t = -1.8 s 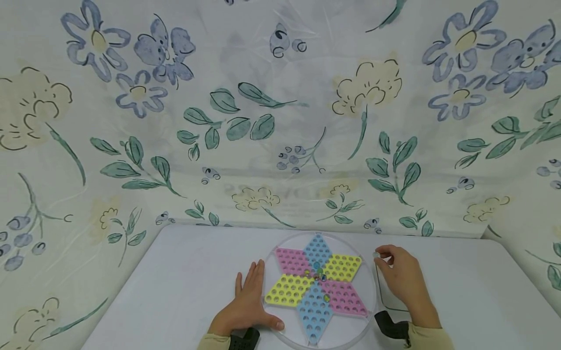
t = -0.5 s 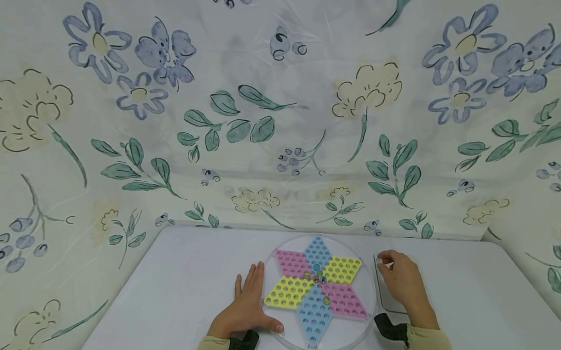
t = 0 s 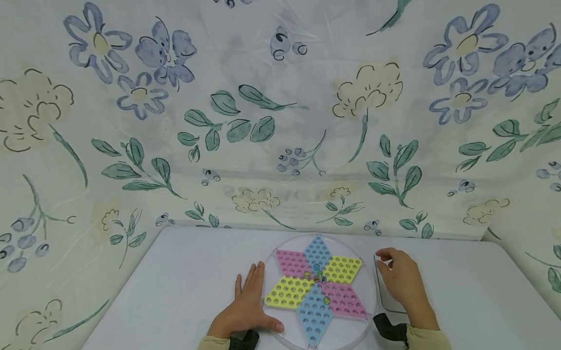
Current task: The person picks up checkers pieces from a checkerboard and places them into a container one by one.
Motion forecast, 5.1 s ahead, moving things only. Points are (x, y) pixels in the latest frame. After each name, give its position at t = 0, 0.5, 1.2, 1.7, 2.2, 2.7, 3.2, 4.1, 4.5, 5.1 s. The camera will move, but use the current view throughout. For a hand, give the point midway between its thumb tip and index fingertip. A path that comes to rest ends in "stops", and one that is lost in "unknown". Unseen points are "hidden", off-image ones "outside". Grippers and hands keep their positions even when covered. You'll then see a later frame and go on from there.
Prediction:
right hand: (361, 257) (352, 257) (338, 261) (329, 265) (322, 271) (314, 277) (309, 282) (307, 288) (308, 295) (309, 299)

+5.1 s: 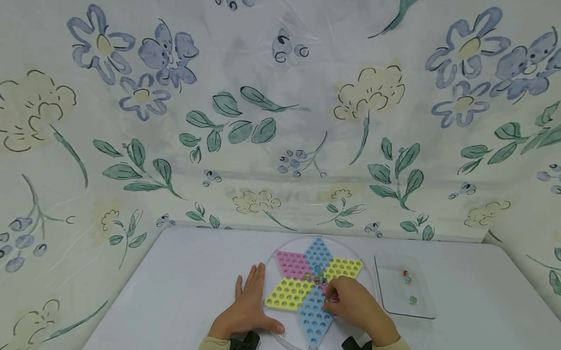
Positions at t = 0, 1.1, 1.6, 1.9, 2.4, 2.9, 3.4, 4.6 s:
yellow-green glass marble: (328, 299) (330, 290) (337, 281) (342, 275) (351, 270) (359, 265) (368, 263) (378, 262)
right hand: (310, 301) (313, 290) (321, 281) (327, 275) (334, 269) (343, 265) (351, 262) (362, 261)

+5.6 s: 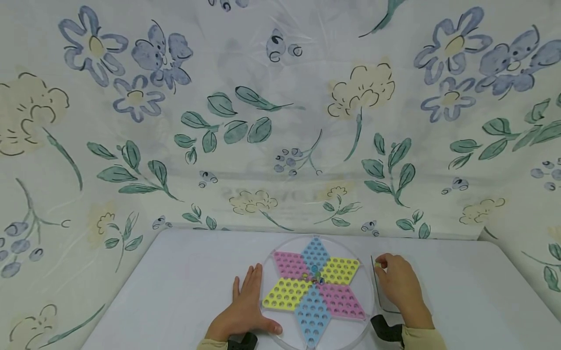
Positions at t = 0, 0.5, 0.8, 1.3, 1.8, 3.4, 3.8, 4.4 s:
yellow-green glass marble: (377, 264) hidden hidden hidden (406, 286) stops
right hand: (362, 263) (361, 262) (357, 260) (347, 257) (328, 262) (306, 277) stops

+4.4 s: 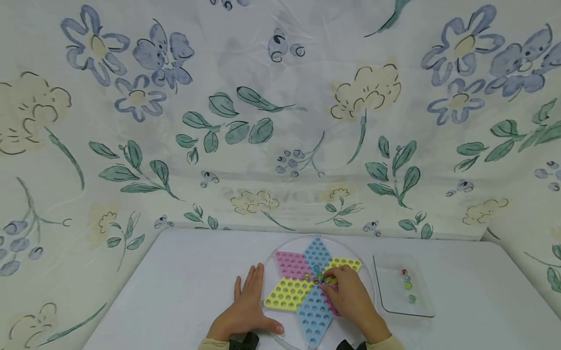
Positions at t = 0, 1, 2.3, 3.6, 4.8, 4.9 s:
dark blue glass marble: (323, 280) (323, 279) (332, 276) (344, 268) (353, 262) (355, 261)
right hand: (308, 279) (307, 279) (315, 274) (327, 267) (338, 261) (340, 260)

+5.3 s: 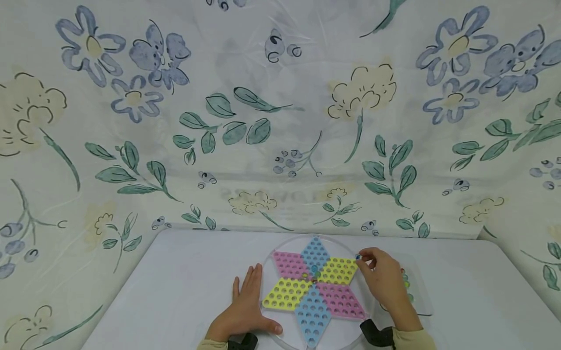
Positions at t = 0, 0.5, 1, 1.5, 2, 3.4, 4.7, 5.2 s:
dark blue glass marble: (359, 258) (366, 255) (373, 254) (377, 255) (376, 257) hidden (396, 268) (396, 268)
right hand: (344, 256) (351, 254) (359, 254) (362, 254) (362, 256) (344, 255) (322, 261) (311, 262)

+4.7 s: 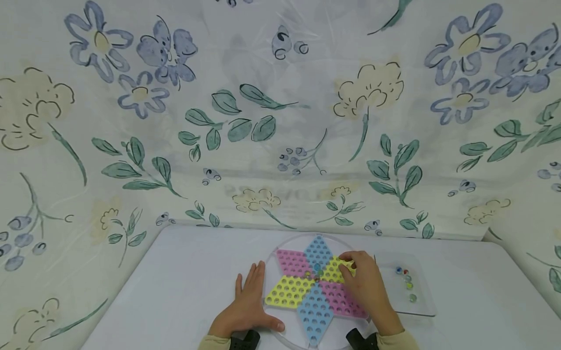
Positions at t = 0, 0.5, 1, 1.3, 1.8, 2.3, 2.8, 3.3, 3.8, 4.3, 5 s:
red-brown glass marble: (317, 278) (317, 278) (317, 278) (317, 278) (317, 276) (317, 276) (319, 273) (324, 270) (333, 267) (341, 265) (350, 264)
right hand: (324, 261) (314, 261) (304, 267) (301, 272) (300, 275) (299, 276) (301, 273) (307, 269) (315, 265) (324, 264) (333, 263)

